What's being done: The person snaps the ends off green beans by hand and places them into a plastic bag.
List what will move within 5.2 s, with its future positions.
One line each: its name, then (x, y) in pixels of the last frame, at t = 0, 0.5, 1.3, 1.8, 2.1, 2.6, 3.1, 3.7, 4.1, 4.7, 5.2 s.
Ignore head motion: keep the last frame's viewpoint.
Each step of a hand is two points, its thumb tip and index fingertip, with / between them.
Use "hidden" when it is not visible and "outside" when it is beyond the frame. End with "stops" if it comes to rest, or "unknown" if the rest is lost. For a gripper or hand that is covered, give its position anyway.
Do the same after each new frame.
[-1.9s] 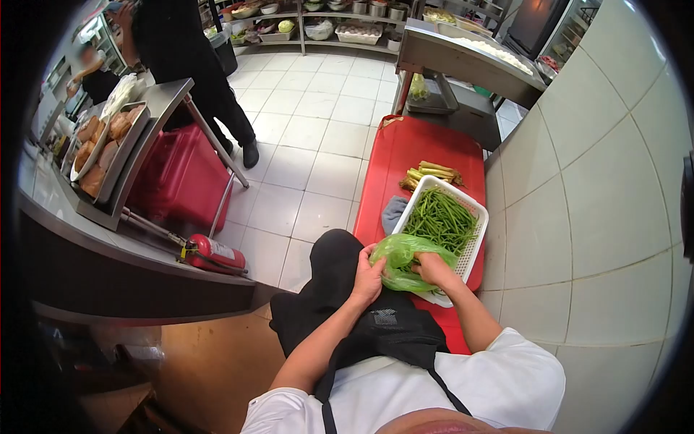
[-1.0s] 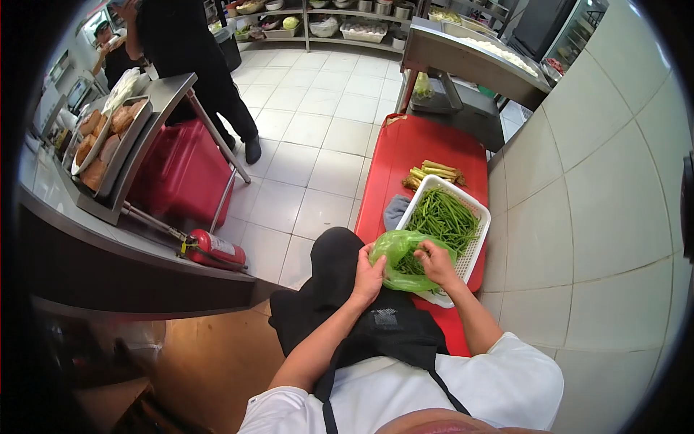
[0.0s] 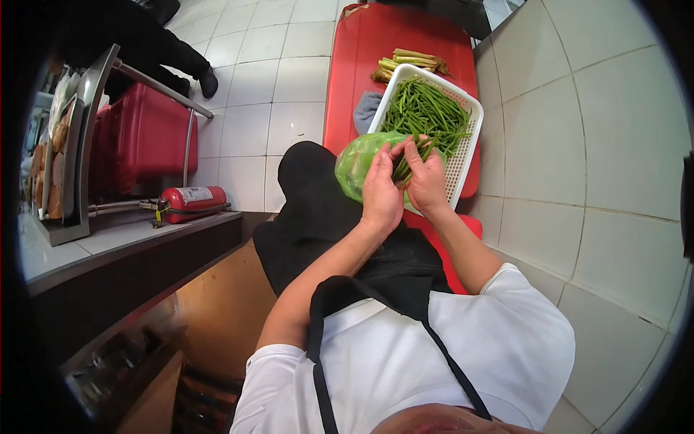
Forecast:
small bunch of green beans: (410, 159) (416, 156) (405, 173) (365, 177) (366, 179) (349, 174) (342, 180) (344, 190) (341, 190) (337, 188) (338, 195)
left hand: (381, 152)/(399, 139) (405, 162)/(423, 158) (413, 180)/(417, 187) (372, 177)/(381, 178) (377, 179)/(385, 177) (363, 180)/(367, 178) (354, 186)/(358, 188) (355, 194)/(361, 196) (351, 191)/(358, 195) (349, 192)/(355, 193) (352, 198)/(356, 202)
right hand: (409, 142)/(405, 146) (414, 153)/(405, 141) (417, 144)/(405, 149) (415, 154)/(414, 152) (387, 177)/(387, 173) (393, 170)/(392, 161) (393, 155)/(388, 154) (381, 174)/(374, 164) (381, 174)/(377, 167) (394, 172)/(390, 161) (363, 192)/(359, 185)

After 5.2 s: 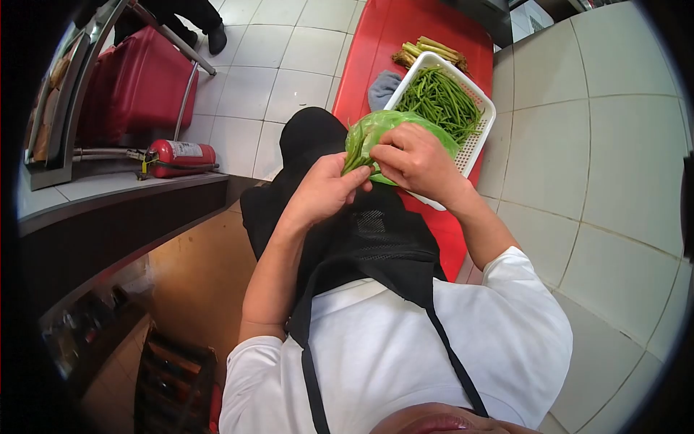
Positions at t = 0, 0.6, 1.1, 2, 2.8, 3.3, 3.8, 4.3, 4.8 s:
small bunch of green beans: (356, 163) (356, 168) (360, 171) (358, 173) (342, 174) (286, 194) (276, 190) (278, 174) (287, 178)
left hand: (370, 168)/(372, 174) (370, 174)/(376, 178) (369, 177)/(375, 184) (369, 180)/(374, 187) (354, 183)/(363, 187) (300, 202)/(315, 204) (290, 200)/(301, 196) (293, 179)/(302, 179) (300, 184)/(309, 185)
right hand: (383, 164)/(382, 156) (396, 154)/(391, 145) (395, 154)/(392, 148) (415, 155)/(412, 148) (350, 157)/(350, 151) (288, 177)/(279, 162) (278, 166)/(274, 137) (301, 173)/(301, 163) (307, 175)/(316, 169)

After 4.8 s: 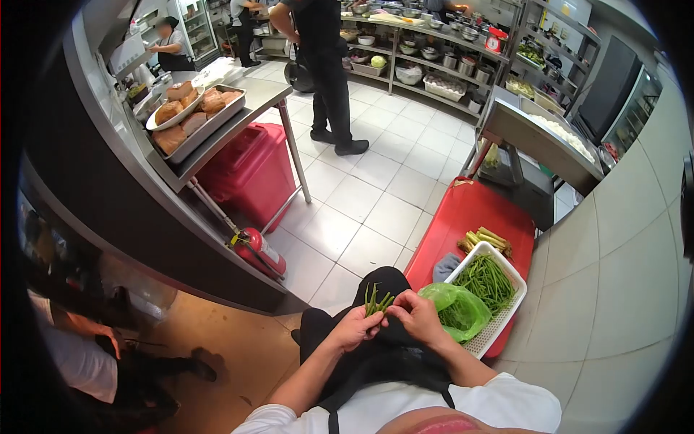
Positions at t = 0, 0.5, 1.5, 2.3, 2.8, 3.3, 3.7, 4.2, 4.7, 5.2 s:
small bunch of green beans: (375, 306) (379, 307) (354, 280) (384, 285) (386, 285) (392, 295) (392, 299) (396, 309) stops
left hand: (382, 313)/(386, 316) (386, 312)/(392, 315) (361, 281)/(367, 283) (392, 290)/(397, 293) (395, 292)/(399, 292) (401, 303)/(405, 304) (396, 303)/(403, 308) (399, 311)/(404, 319) stops
right hand: (390, 308)/(397, 306) (391, 308)/(396, 306) (402, 277)/(401, 284) (401, 287)/(406, 275) (426, 271)/(430, 261) (409, 288)/(402, 280) (412, 294)/(407, 290) (410, 306)/(408, 301) stops

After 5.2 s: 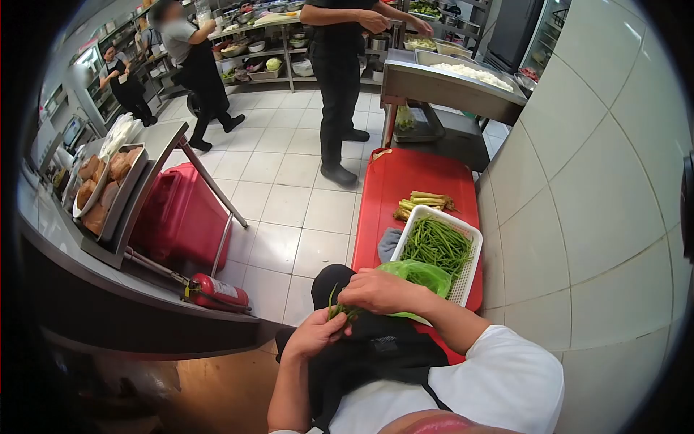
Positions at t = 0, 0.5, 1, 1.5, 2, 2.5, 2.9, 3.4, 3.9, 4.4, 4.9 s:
small bunch of green beans: (340, 310) (339, 312) (339, 315) (341, 316) (342, 316) (343, 317) (350, 318) (347, 315) (348, 314) (355, 316) (336, 311)
right hand: (355, 304)/(346, 302) (353, 303)/(348, 302) (352, 308)/(348, 307) (355, 307)/(347, 305) (354, 307)/(352, 305) (353, 315)/(351, 310) (357, 311)/(355, 308) (358, 308)/(357, 305) (361, 310)/(361, 305) (373, 309)/(369, 310) (423, 254)/(417, 254)

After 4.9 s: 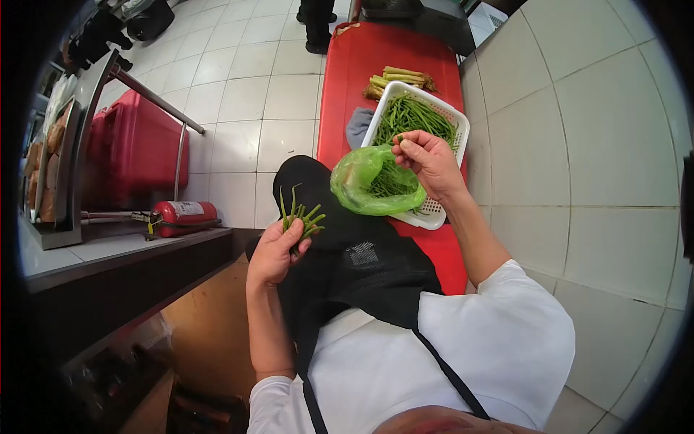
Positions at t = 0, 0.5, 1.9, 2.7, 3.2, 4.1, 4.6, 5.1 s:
small bunch of green beans: (297, 222) (306, 221) (261, 208) (272, 197) (286, 209) (288, 217) (302, 221) (338, 201)
left hand: (299, 217)/(314, 228) (307, 215)/(319, 227) (259, 203)/(276, 213) (273, 194)/(286, 209) (285, 206)/(304, 224) (287, 213)/(303, 235) (301, 212)/(315, 229) (340, 194)/(351, 211)
right hand: (405, 141)/(397, 140) (410, 166)/(409, 159) (361, 72)/(363, 76) (330, 135)/(331, 122) (308, 176)/(292, 176) (292, 181)/(282, 177) (308, 183)/(300, 181) (391, 158)/(388, 156)

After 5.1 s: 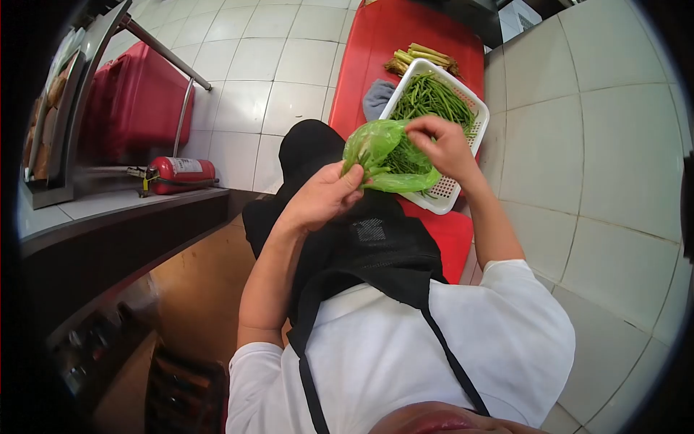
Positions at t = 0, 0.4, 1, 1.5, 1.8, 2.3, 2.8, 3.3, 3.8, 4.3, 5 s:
small bunch of green beans: (357, 171) (347, 169) (344, 186) (338, 188) (330, 179) (296, 165) (326, 158) (337, 200) (330, 196) (329, 200) (323, 199)
left hand: (361, 164)/(368, 184) (357, 174)/(363, 178) (353, 197)/(365, 194) (331, 188)/(355, 206) (325, 179)/(344, 197) (293, 164)/(317, 164) (335, 160)/(346, 156) (359, 191)/(358, 196) (304, 174)/(337, 202) (318, 168)/(340, 184) (324, 174)/(332, 181)
right hand: (415, 134)/(412, 132) (403, 151)/(401, 139) (368, 171)/(344, 162) (348, 182)/(339, 176) (354, 158)/(352, 153) (400, 137)/(406, 140) (369, 155)/(362, 113) (310, 176)/(304, 172) (336, 200)/(325, 185) (332, 182)/(331, 172) (332, 184)/(324, 174)

